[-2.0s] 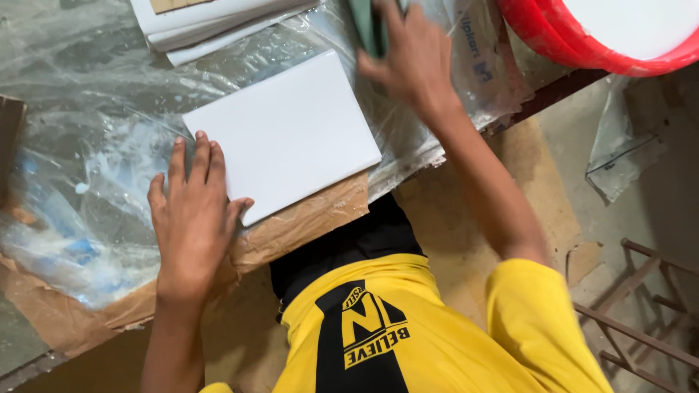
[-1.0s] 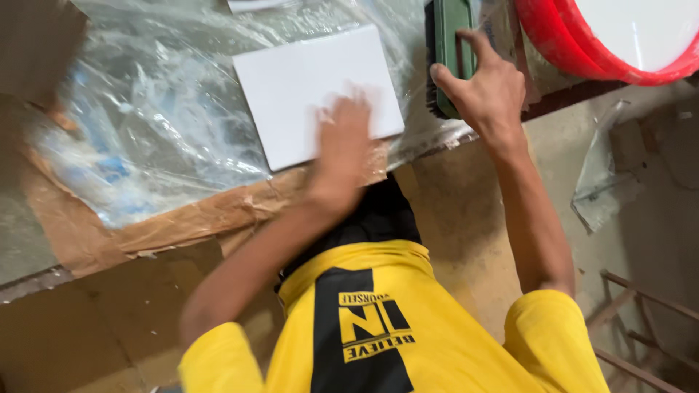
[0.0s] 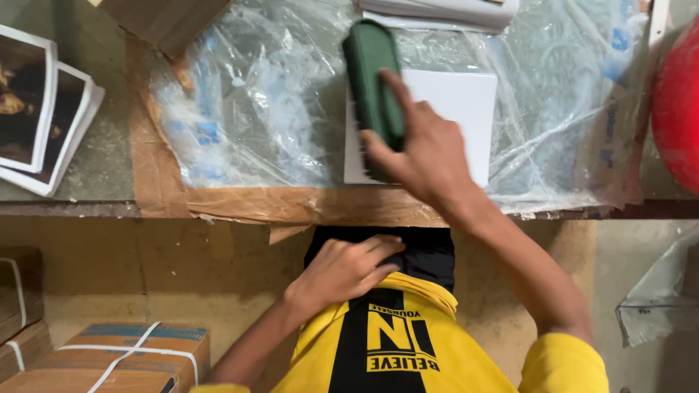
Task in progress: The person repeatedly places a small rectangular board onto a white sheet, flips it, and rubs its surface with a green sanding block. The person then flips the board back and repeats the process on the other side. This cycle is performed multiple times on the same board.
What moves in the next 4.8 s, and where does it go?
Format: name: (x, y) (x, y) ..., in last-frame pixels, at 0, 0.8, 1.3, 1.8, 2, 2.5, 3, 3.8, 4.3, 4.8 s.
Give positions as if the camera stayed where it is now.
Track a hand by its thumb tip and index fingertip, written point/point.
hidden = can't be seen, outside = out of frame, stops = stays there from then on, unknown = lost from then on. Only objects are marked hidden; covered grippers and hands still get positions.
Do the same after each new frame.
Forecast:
green scrub brush: (376, 96) (520, 106) (599, 111) stops
tan stained rectangular board: hidden hidden hidden hidden (428, 129) (417, 121) (418, 114) (419, 124) stops

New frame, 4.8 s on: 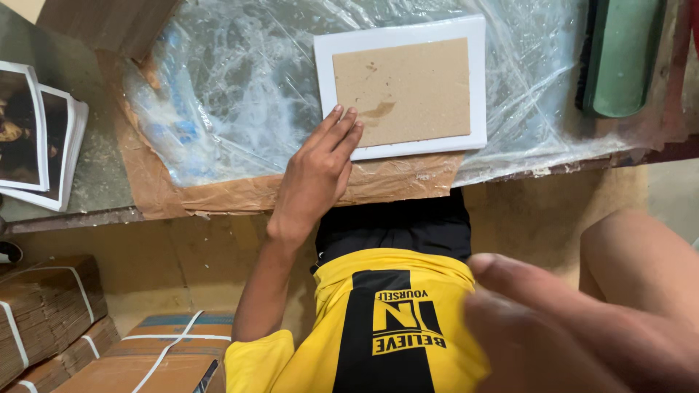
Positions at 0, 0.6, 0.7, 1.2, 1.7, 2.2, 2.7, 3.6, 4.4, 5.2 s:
left hand: (344, 155)/(359, 123) (344, 73)/(310, 14) (350, 72)/(312, 18) (348, 71)/(316, 33) (350, 73)/(312, 29) (350, 69)/(316, 40) (349, 68)/(315, 35) (333, 157)/(332, 128) (328, 149)/(330, 139) (338, 141)/(325, 102)
right hand: (354, 308)/(287, 296) (412, 107)/(406, 67) (412, 114)/(409, 73) (411, 116)/(408, 75) (416, 118)/(412, 78) (413, 119)/(414, 80) stops

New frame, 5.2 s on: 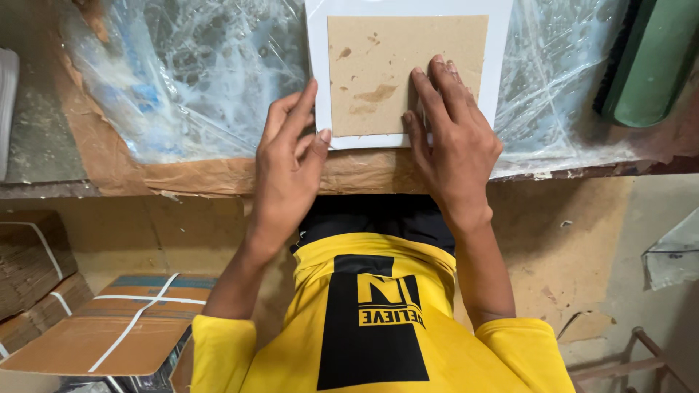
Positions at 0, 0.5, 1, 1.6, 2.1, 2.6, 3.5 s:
left hand: (328, 131)/(317, 82) (336, 150)/(323, 105) (337, 118)/(290, 55) (357, 108)/(319, 49) (337, 51)/outside (344, 34)/outside (332, 29)/(308, 30)

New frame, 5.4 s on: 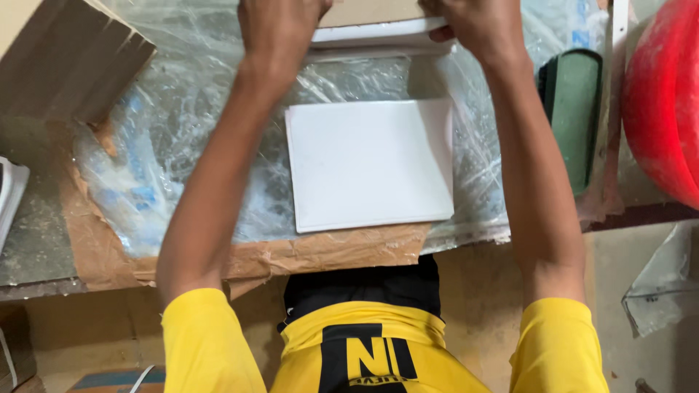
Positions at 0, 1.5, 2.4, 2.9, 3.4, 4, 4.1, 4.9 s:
green scrub brush: (572, 120) (564, 104) (625, 76) outside (677, 103) (515, 93) (516, 97) (563, 109)
tan stained rectangular board: (374, 8) outside stops
white paper sheet: (374, 22) outside stops
left hand: outside/(307, 5) (327, 216)/(313, 152) (332, 209)/(317, 141) (337, 208)/(323, 139) stops
right hand: outside (533, 151)/(582, 121) (615, 104)/(678, 75) outside (623, 118)/outside (497, 140)/(528, 91) (504, 141)/(535, 94) (549, 138)/(591, 98)

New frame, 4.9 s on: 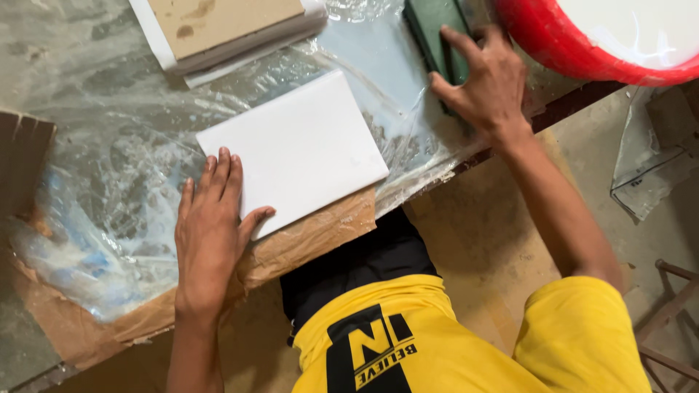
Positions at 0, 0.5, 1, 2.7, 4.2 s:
green scrub brush: (442, 46) (417, 62) (394, 96) (431, 55) (431, 55)
right hand: (439, 75)/(450, 26) (399, 94)/(406, 14) (375, 129)/(379, 73) (374, 154)/(366, 134) (360, 168)/(341, 139)

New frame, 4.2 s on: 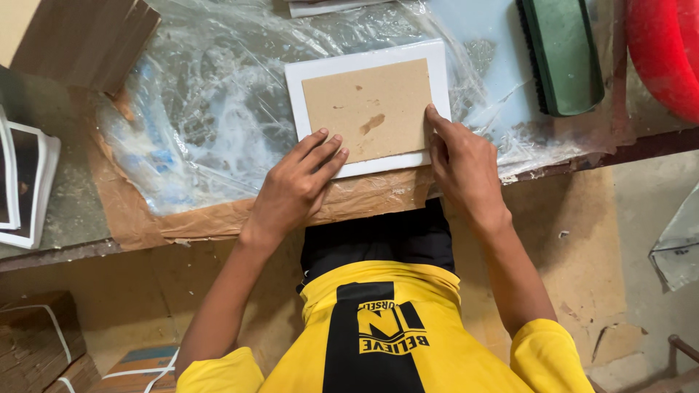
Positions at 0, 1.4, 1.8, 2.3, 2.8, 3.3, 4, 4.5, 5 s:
tan stained rectangular board: (367, 111) (367, 111) (367, 111) (367, 111) (367, 111) (367, 111) (367, 111) (371, 104) outside
white paper sheet: (368, 109) (368, 109) (368, 109) (368, 109) (368, 109) (368, 109) (368, 106) (372, 100) outside
left hand: (329, 175)/(344, 151) (327, 138)/(320, 111) (325, 106)/(288, 63) (324, 108)/(290, 75) (329, 109)/(289, 65) (327, 109)/(291, 74) (299, 75)/(290, 77) (338, 144)/(299, 72) outside
right hand: (436, 141)/(431, 105) (424, 128)/(425, 111) (387, 140)/(394, 102) (387, 139)/(393, 102) (388, 142)/(395, 105) (387, 141)/(395, 104) (386, 143)/(393, 105) (400, 133)/(406, 100) (505, 170)/(510, 146)

